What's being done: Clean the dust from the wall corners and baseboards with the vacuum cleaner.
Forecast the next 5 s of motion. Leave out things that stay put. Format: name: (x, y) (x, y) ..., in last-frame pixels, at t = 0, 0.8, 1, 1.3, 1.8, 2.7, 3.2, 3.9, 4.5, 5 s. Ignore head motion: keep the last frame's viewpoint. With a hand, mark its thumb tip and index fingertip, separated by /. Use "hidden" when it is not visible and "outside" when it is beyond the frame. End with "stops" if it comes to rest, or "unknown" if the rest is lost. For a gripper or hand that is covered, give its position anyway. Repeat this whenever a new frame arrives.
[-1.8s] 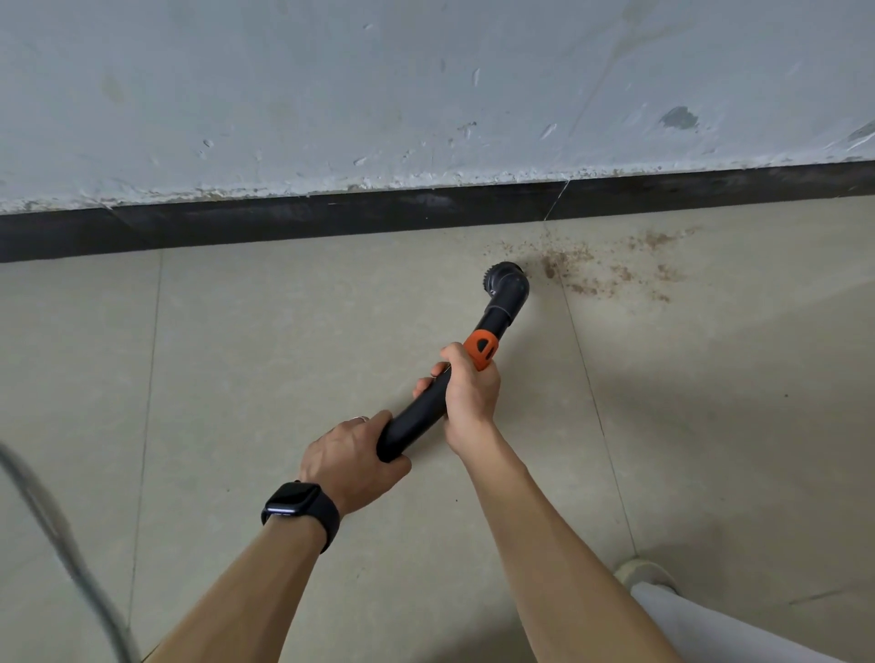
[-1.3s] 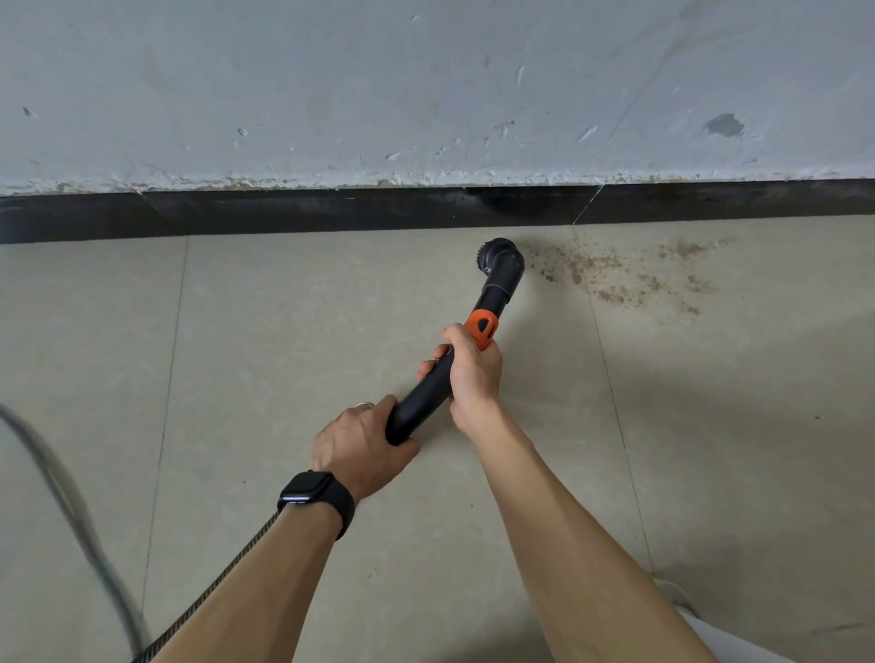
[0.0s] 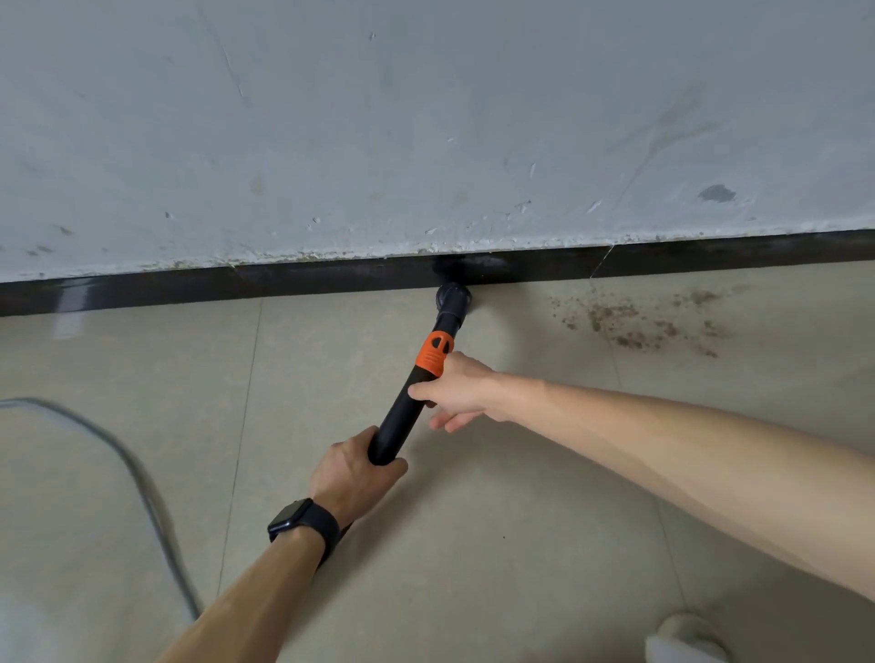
black vacuum hose wand with orange collar and brush nozzle: (421, 379) (691, 464) (729, 483) (700, 478) (631, 461) (549, 458) (551, 421) (518, 384) (455, 388) (615, 448)
left hand: (398, 460)/(384, 458) (626, 513)/(625, 492) (664, 522)/(657, 498) (637, 529)/(627, 506) (576, 518)/(567, 500) (498, 524)/(487, 505) (501, 484)/(491, 466) (481, 448)/(468, 435) (429, 465)/(421, 453) (548, 496)/(546, 480)
right hand: (414, 384)/(425, 387) (703, 426)/(717, 427) (739, 443)/(744, 444) (699, 438)/(714, 434) (631, 425)/(646, 416) (548, 418)/(565, 413) (547, 383)/(563, 384) (512, 351)/(526, 348) (445, 347)/(464, 350) (619, 406)/(626, 417)

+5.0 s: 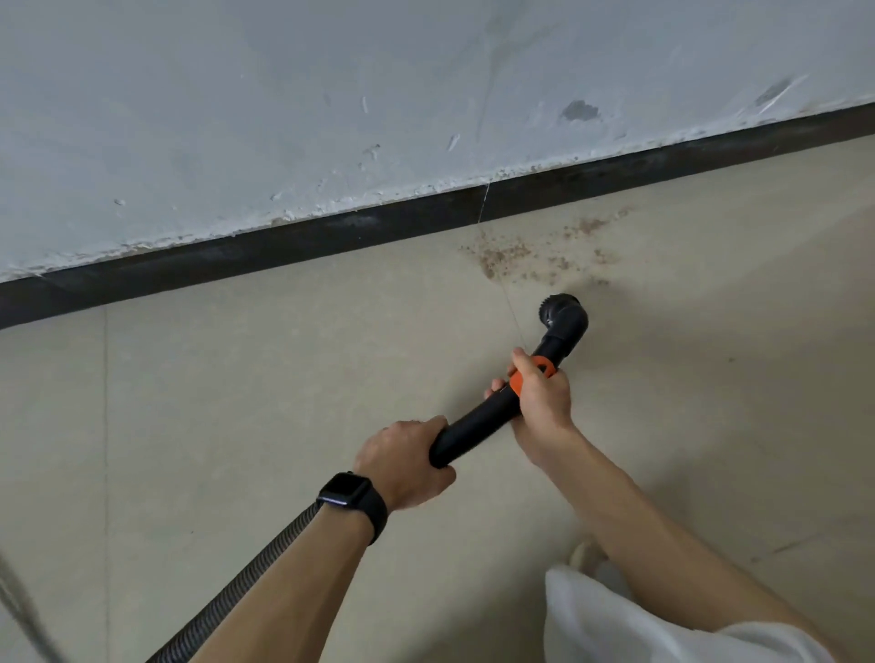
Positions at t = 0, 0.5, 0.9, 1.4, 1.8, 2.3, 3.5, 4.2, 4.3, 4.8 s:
black vacuum hose wand with orange collar and brush nozzle: (509, 398) (546, 391) (504, 384) (480, 379) (466, 370) (448, 352) (434, 374) (612, 397) (607, 392) (573, 376)
left hand: (445, 462)/(442, 446) (493, 455)/(486, 440) (457, 455)/(449, 441) (437, 452)/(426, 440) (426, 446)/(414, 434) (414, 424)/(401, 414) (390, 453)/(381, 441) (546, 466)/(540, 435) (545, 461)/(537, 431) (522, 440)/(510, 420)
right hand: (509, 354)/(519, 364) (544, 348)/(555, 353) (501, 341)/(516, 347) (475, 335)/(490, 340) (459, 329)/(475, 333) (440, 311)/(456, 317) (431, 328)/(447, 337) (612, 360)/(627, 363) (609, 357)/(623, 359) (574, 338)/(586, 342)

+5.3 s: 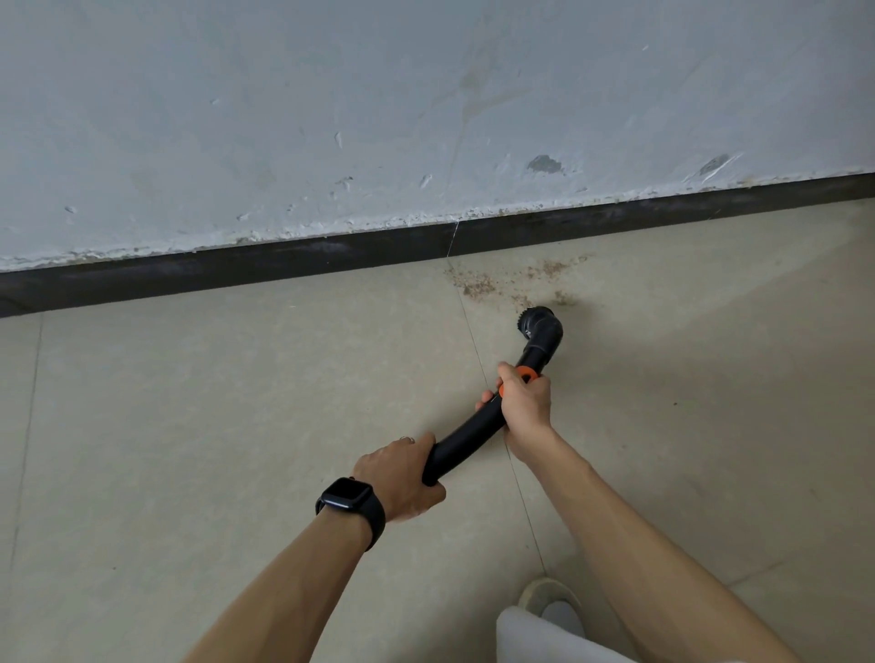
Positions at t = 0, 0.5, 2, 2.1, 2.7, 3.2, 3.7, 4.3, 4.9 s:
black vacuum hose wand with orange collar and brush nozzle: (496, 407) (469, 401) (374, 370) (361, 376) (440, 410) (591, 411) (538, 406) (512, 400) (482, 388)
left hand: (438, 477)/(430, 455) (414, 472)/(405, 453) (341, 451)/(326, 440) (330, 458)/(313, 447) (383, 483)/(369, 470) (542, 460)/(523, 437) (491, 466)/(476, 452) (468, 464)/(451, 446) (441, 456)/(423, 443)
right hand: (497, 367)/(510, 372) (468, 361)/(483, 364) (371, 323)/(389, 328) (358, 326)/(374, 333) (443, 360)/(457, 371) (595, 369)/(603, 377) (543, 363)/(553, 368) (518, 356)/(528, 361) (485, 344)/(496, 350)

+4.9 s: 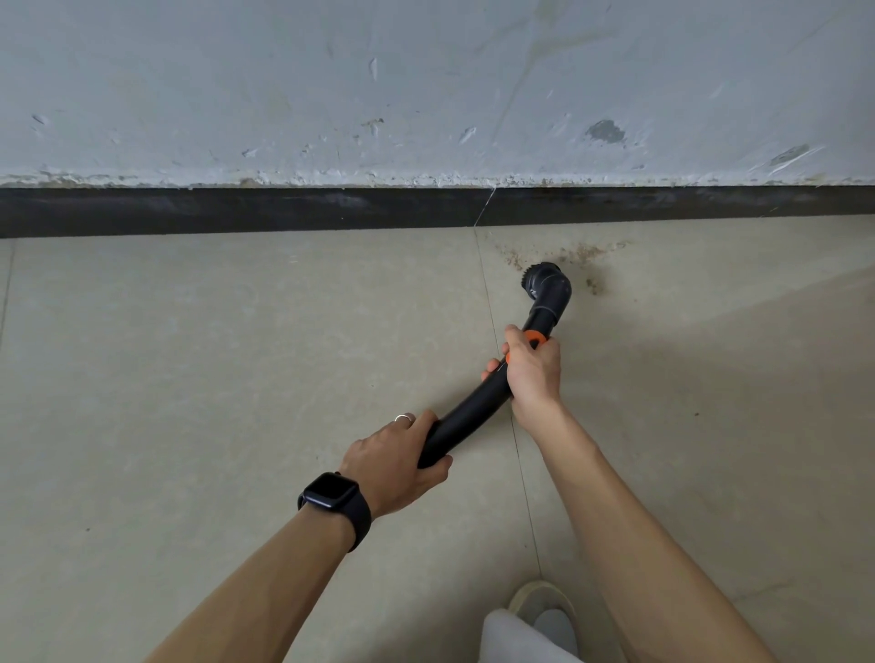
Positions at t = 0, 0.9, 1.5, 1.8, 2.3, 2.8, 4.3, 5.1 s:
black vacuum hose wand with orange collar and brush nozzle: (500, 380) (440, 349) (359, 368) (497, 370) (649, 418) (627, 374) (475, 335) (448, 354)
left hand: (449, 449)/(430, 432) (398, 424)/(384, 409) (317, 464)/(298, 457) (425, 437)/(408, 419) (576, 459)/(559, 436) (565, 406)/(550, 386) (415, 401)/(406, 385) (387, 420)/(369, 401)
right hand: (508, 331)/(519, 338) (446, 293)/(460, 301) (348, 309)/(373, 316) (504, 317)/(505, 323) (660, 384)/(669, 397) (646, 344)/(646, 349) (489, 286)/(503, 297) (457, 309)/(473, 318)

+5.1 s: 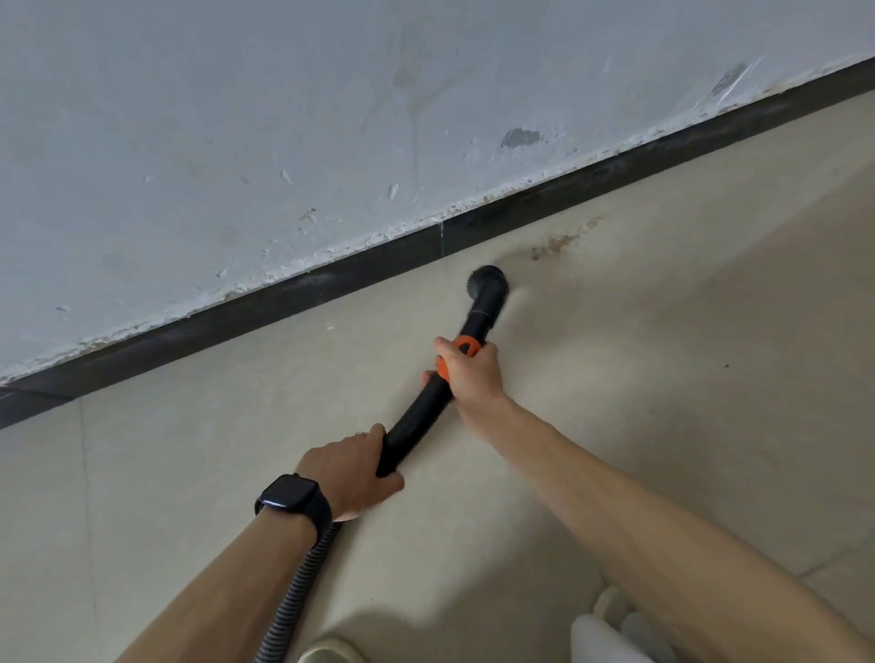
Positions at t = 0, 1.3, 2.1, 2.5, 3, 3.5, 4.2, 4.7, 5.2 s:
black vacuum hose wand with orange collar and brush nozzle: (439, 387) (664, 372) (579, 354) (538, 355) (488, 349) (462, 370) (624, 354) (567, 356) (528, 355)
left hand: (399, 465)/(379, 452) (600, 431)/(579, 405) (539, 428)/(516, 408) (498, 432)/(476, 413) (456, 430)/(434, 412) (428, 464)/(406, 444) (573, 412)/(565, 390) (536, 421)/(522, 403) (501, 421)/(486, 404)
right hand: (434, 344)/(456, 345) (666, 338)/(674, 344) (573, 315)/(584, 320) (531, 315)/(543, 318) (480, 308)/(492, 311) (453, 317)/(465, 329) (621, 316)/(645, 315) (570, 320)/(594, 302) (525, 319)/(550, 299)

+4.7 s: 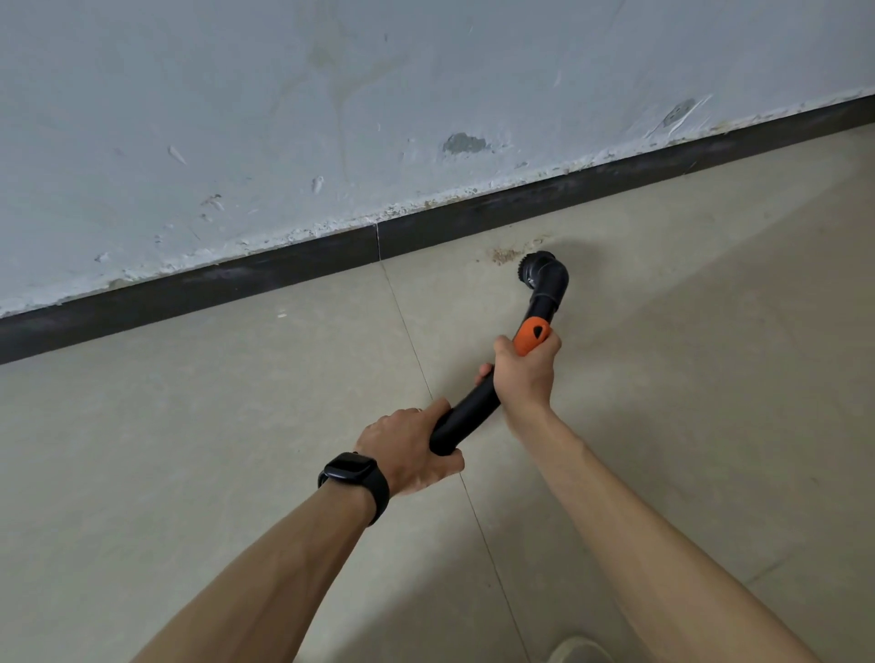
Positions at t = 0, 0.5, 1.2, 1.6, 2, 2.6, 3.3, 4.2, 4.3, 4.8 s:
black vacuum hose wand with orange collar and brush nozzle: (496, 381) (456, 377) (365, 376) (445, 379) (618, 407) (644, 344) (579, 348) (491, 351) (484, 351) (427, 355)
left hand: (457, 449)/(444, 428) (419, 447)/(406, 427) (330, 456)/(312, 445) (402, 451)/(381, 433) (570, 455)/(536, 428) (608, 387)/(575, 371) (542, 395)/(513, 380) (451, 410)/(424, 396) (445, 412)/(419, 398) (391, 420)/(368, 408)
right hand: (503, 343)/(530, 326) (457, 338)/(486, 318) (363, 332)/(398, 319) (449, 330)/(484, 326) (635, 366)/(658, 373) (658, 311)/(678, 311) (588, 310)/(612, 308) (493, 309)/(524, 305) (486, 309)/(517, 305) (425, 310)/(457, 302)

